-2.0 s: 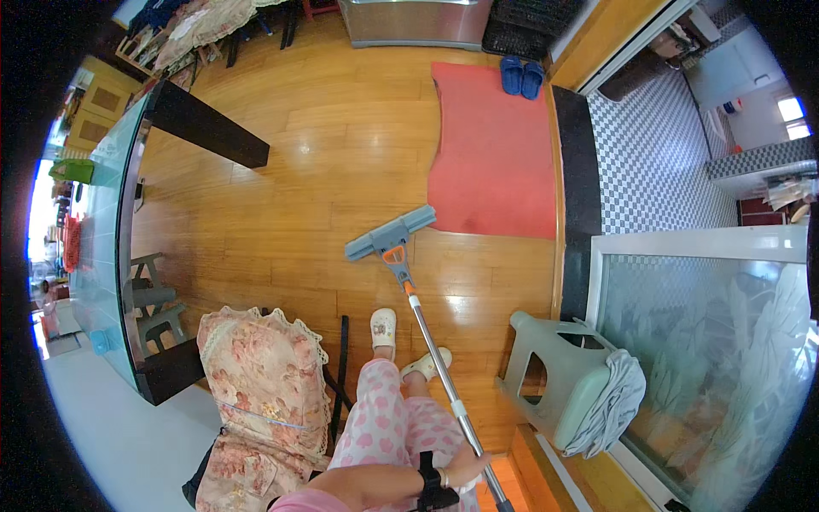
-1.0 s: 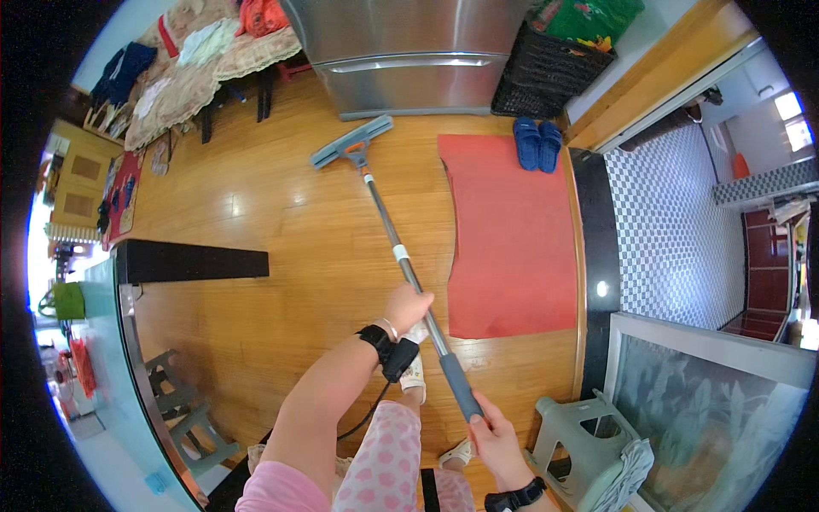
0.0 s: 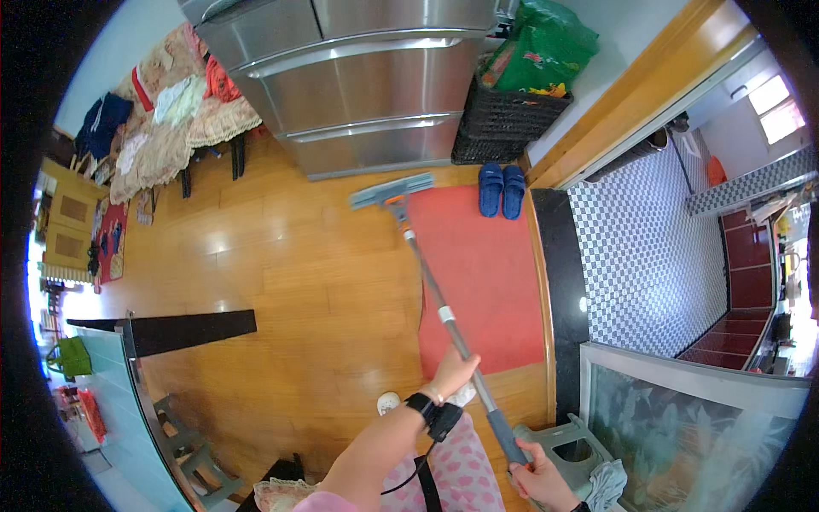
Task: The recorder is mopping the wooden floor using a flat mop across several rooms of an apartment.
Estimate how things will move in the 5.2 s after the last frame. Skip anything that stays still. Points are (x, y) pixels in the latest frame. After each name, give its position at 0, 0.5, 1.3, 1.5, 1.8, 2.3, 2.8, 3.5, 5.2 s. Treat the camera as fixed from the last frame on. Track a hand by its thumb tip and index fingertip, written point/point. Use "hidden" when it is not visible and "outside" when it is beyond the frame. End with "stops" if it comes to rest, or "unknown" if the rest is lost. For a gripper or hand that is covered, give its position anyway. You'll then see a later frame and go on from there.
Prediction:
gray and orange flat mop: (442, 305) (414, 310) (406, 312) (416, 313) (472, 311) (472, 286) (504, 319) (462, 303) (307, 226)
crumpled white tissue: (465, 394) (430, 393) (427, 396) (436, 398) (482, 395) (481, 372) (488, 392) (498, 388) (367, 267)
left hand: (475, 352)/(471, 350) (440, 353)/(437, 360) (438, 357)/(434, 364) (449, 357)/(443, 360) (504, 360)/(491, 359) (504, 337)/(494, 341) (535, 375)/(517, 371) (502, 347)/(489, 343) (350, 237)/(348, 242)
right hand: (515, 462)/(519, 438) (482, 463)/(488, 438) (474, 473)/(479, 445) (483, 479)/(490, 449) (526, 477)/(534, 451) (525, 452)/(535, 425) (564, 489)/(569, 465) (564, 446)/(559, 418) (435, 248)/(418, 227)

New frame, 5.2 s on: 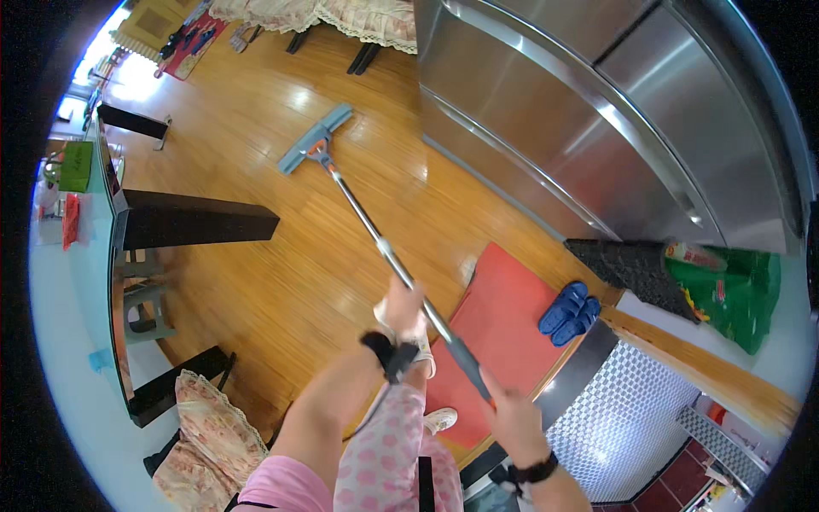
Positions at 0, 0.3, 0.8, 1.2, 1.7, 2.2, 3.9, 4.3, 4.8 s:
gray and orange flat mop: (383, 244) (446, 338) (319, 175) (323, 122) (368, 167) (295, 85) (369, 158) (349, 244) (309, 167)
crumpled white tissue: (412, 326) (508, 486) (378, 277) (395, 228) (425, 263) (291, 137) (329, 215) (311, 220) (291, 226)
left hand: (418, 281)/(413, 283) (517, 431)/(509, 427) (370, 234)/(373, 235) (378, 182)/(377, 187) (419, 202)/(410, 203) (322, 108)/(317, 114) (375, 201)/(368, 195) (348, 319)/(340, 300) (327, 209)/(319, 209)
right hand: (483, 398)/(488, 366) outside/(567, 511) (454, 273)/(448, 243) (446, 173)/(445, 157) (494, 331)/(493, 306) (307, 174)/(327, 159) (335, 362)/(356, 340) (339, 496)/(361, 483) (325, 354)/(338, 317)

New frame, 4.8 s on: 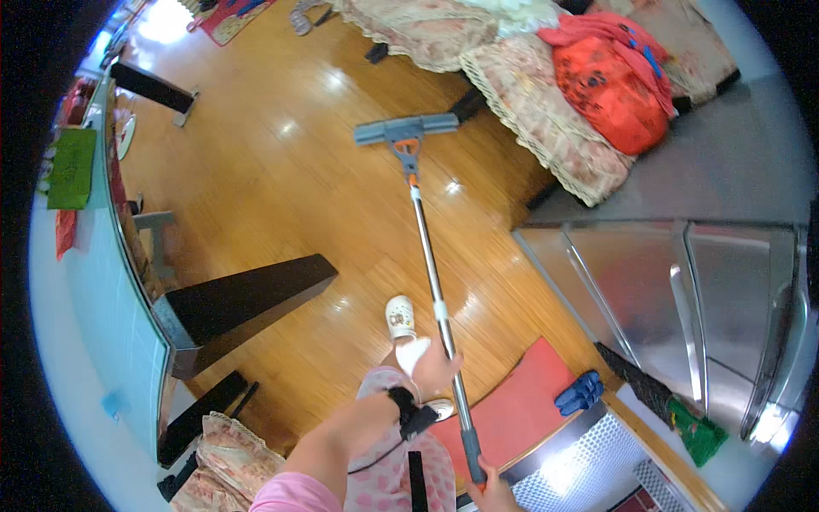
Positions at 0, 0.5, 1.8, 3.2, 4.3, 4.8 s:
gray and orange flat mop: (436, 292) (416, 316) (311, 161) (215, 148) (155, 99) (207, 83)
crumpled white tissue: (412, 355) (474, 432) (413, 139) (275, 128) (193, 102) (237, 66)
left hand: (459, 352)/(444, 342) (482, 384)/(469, 381) (382, 122)/(397, 121) (254, 138)/(266, 129) (181, 104)/(187, 109) (228, 62)/(234, 72)
right hand: (472, 485)/(482, 460) (542, 507)/(546, 481) (497, 58)/(457, 49) (290, 38)/(273, 51) (196, 70)/(193, 73) (262, 17)/(260, 21)

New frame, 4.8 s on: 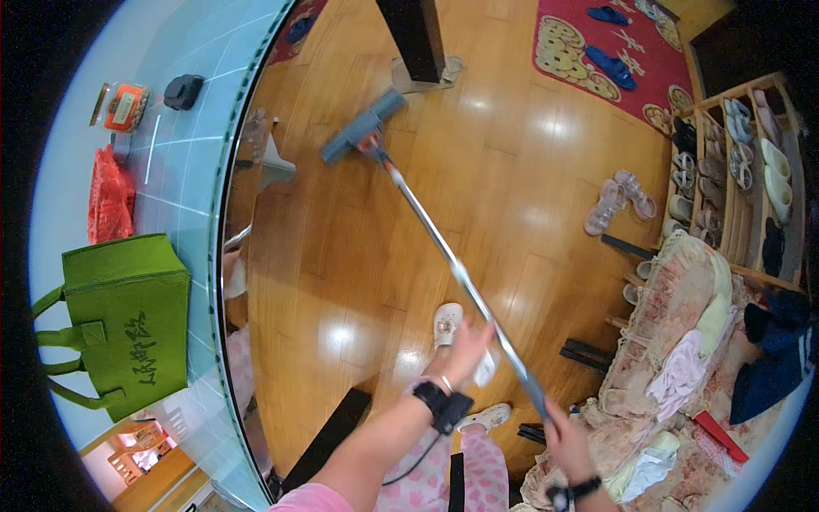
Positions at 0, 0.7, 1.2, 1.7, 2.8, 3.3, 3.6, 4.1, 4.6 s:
gray and orange flat mop: (452, 262) (523, 272) (534, 364) (576, 284) (546, 268) (581, 173) (599, 139) outside outside
crumpled white tissue: (484, 367) (489, 349) (484, 457) (529, 322) (516, 376) (590, 289) (633, 236) (548, 49) (535, 9)
left hand: (493, 321)/(482, 318) (533, 318)/(522, 326) (534, 448)/(524, 424) (569, 334)/(556, 320) (549, 339)/(536, 322) (611, 243)/(589, 233) (643, 195)/(618, 190) (546, 21)/(534, 28) outside/(521, 4)
right hand: (549, 421)/(549, 400) (532, 469)/(538, 450) outside (525, 465)/(543, 445) (528, 478)/(544, 455) (643, 394)/(648, 366) (703, 334)/(701, 307) (623, 66)/(615, 52) (588, 2)/outside

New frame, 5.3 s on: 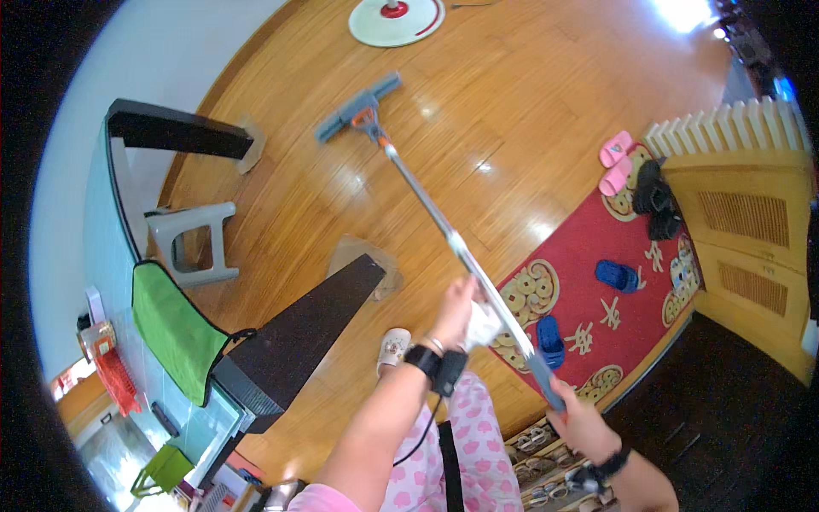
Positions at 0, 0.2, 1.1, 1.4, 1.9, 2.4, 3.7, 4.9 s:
gray and orange flat mop: (456, 241) (409, 161) (407, 241) (348, 225) (327, 217) (367, 184) (366, 46) (261, 37)
crumpled white tissue: (481, 325) (449, 302) (496, 305) (432, 283) (423, 236) (426, 223) (415, 85) outside
left hand: (480, 280)/(488, 289) (430, 255)/(438, 257) (466, 261)/(480, 274) (395, 232)/(413, 251) (379, 215)/(400, 226) (426, 170)/(431, 189) (428, 40)/(429, 54) (281, 0)/(282, 3)
right hand: (558, 415)/(562, 380) (515, 310)/(509, 269) (603, 372)/(583, 333) (544, 319)/(511, 286) (541, 219)/(495, 198) (598, 178)/(565, 154) (490, 15)/(492, 11) outside

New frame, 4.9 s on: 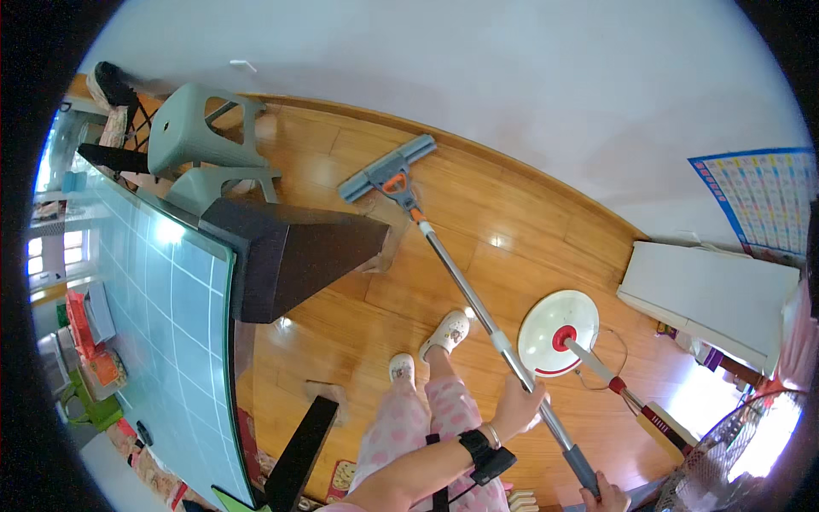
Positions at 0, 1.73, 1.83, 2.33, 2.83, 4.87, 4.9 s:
gray and orange flat mop: (493, 330) (443, 179) (433, 175) (256, 149) (459, 191) (271, 109) (283, 118)
crumpled white tissue: (534, 412) (615, 241) (614, 227) (477, 236) (595, 251) (468, 312) (468, 308)
gray-green plastic stool: (220, 188) (220, 188) (220, 188) (149, 180) (120, 153) stops
left hand: (538, 380)/(530, 391) (575, 187)/(580, 194) (572, 178)/(580, 186) (417, 216)/(426, 211) (554, 188)/(561, 204) (447, 266)/(450, 266) (445, 265)/(449, 265)
right hand: (584, 492)/(601, 474) (702, 232)/(673, 197) (700, 220)/(668, 188) (415, 155)/(393, 141) (699, 242)/(677, 218) (407, 119)/(399, 109) (432, 140)/(421, 127)

